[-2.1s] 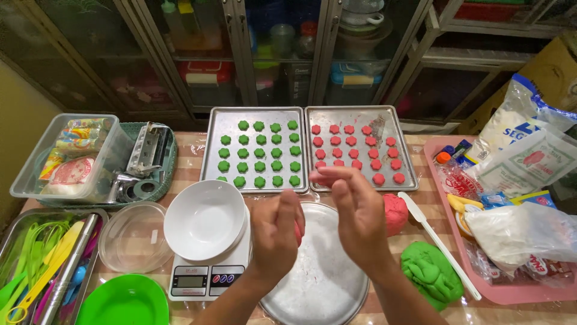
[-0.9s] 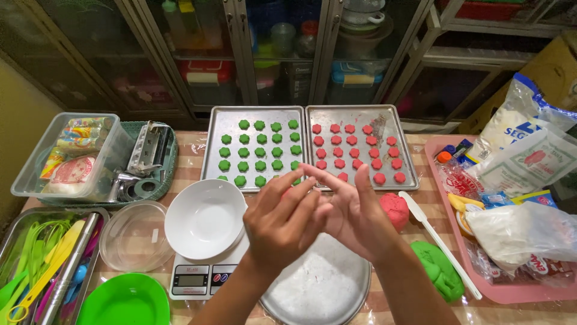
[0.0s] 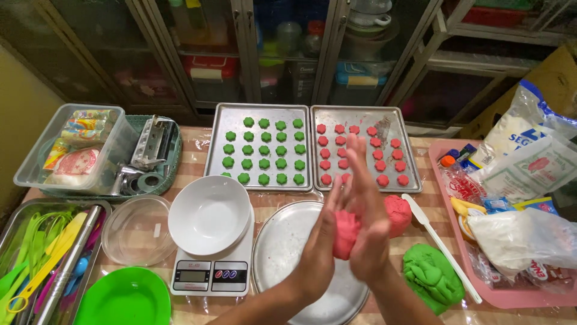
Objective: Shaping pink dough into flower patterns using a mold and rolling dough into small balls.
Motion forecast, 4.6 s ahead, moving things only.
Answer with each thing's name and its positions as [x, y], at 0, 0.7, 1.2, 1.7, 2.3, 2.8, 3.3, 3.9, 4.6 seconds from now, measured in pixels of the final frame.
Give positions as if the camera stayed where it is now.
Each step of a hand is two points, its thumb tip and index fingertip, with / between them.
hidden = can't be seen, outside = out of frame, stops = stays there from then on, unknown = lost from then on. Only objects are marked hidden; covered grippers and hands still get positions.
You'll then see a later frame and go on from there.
pink dough ball: [344, 234] [354, 240] [339, 234] [304, 238] [313, 229] [352, 242] [348, 243] [334, 229] [354, 241]
left hand: [327, 208]/[339, 177] [339, 229]/[345, 184] [306, 229]/[326, 168] [252, 188]/[287, 144] [278, 184]/[305, 154] [346, 252]/[332, 182] [331, 270]/[329, 181] [308, 242]/[314, 166] [321, 283]/[333, 190]
right hand: [385, 228]/[347, 155] [417, 249]/[377, 151] [386, 216]/[354, 144] [344, 281]/[316, 187] [361, 254]/[328, 167] [424, 217]/[383, 142] [399, 211]/[365, 147] [372, 211]/[349, 150] [409, 209]/[373, 140]

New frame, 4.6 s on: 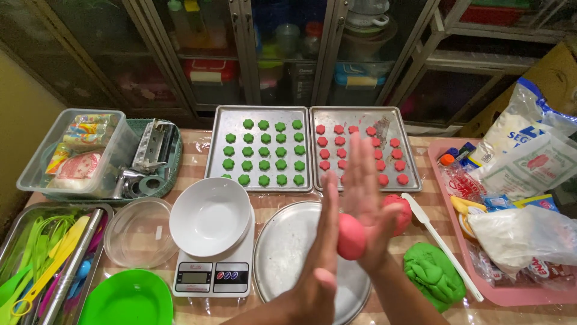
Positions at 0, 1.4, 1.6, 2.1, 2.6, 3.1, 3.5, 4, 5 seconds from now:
pink dough ball: [350, 237] [347, 225] [308, 230] [344, 225] [339, 227] [295, 227] [348, 223] [335, 221] [317, 228]
left hand: [317, 277]/[329, 187] [335, 240]/[328, 179] [277, 205]/[293, 150] [328, 225]/[327, 175] [319, 237]/[324, 170] [251, 184]/[273, 139] [335, 229]/[333, 180] [310, 220]/[320, 167] [299, 207]/[309, 156]
right hand: [403, 204]/[368, 137] [413, 199]/[377, 132] [344, 256]/[326, 171] [396, 207]/[372, 138] [382, 202]/[356, 139] [314, 264]/[302, 182] [408, 195]/[380, 128] [373, 199]/[356, 141] [347, 257]/[329, 170]

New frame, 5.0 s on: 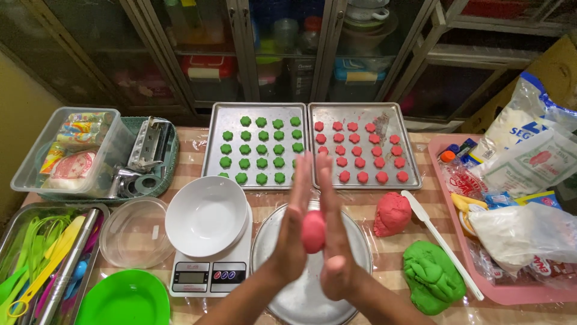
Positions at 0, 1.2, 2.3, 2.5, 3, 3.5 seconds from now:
pink dough ball: [313, 231] [340, 224] [337, 227] [338, 228] [338, 224] [304, 232]
left hand: [294, 210]/[306, 157] [332, 232]/[328, 169] [318, 245]/[317, 171] [325, 226]/[327, 172] [311, 222]/[324, 170] [258, 204]/[291, 149]
right hand: [342, 263]/[326, 172] [394, 211]/[369, 140] [379, 190]/[347, 138] [391, 212]/[360, 141] [389, 195]/[360, 135] [325, 249]/[311, 166]

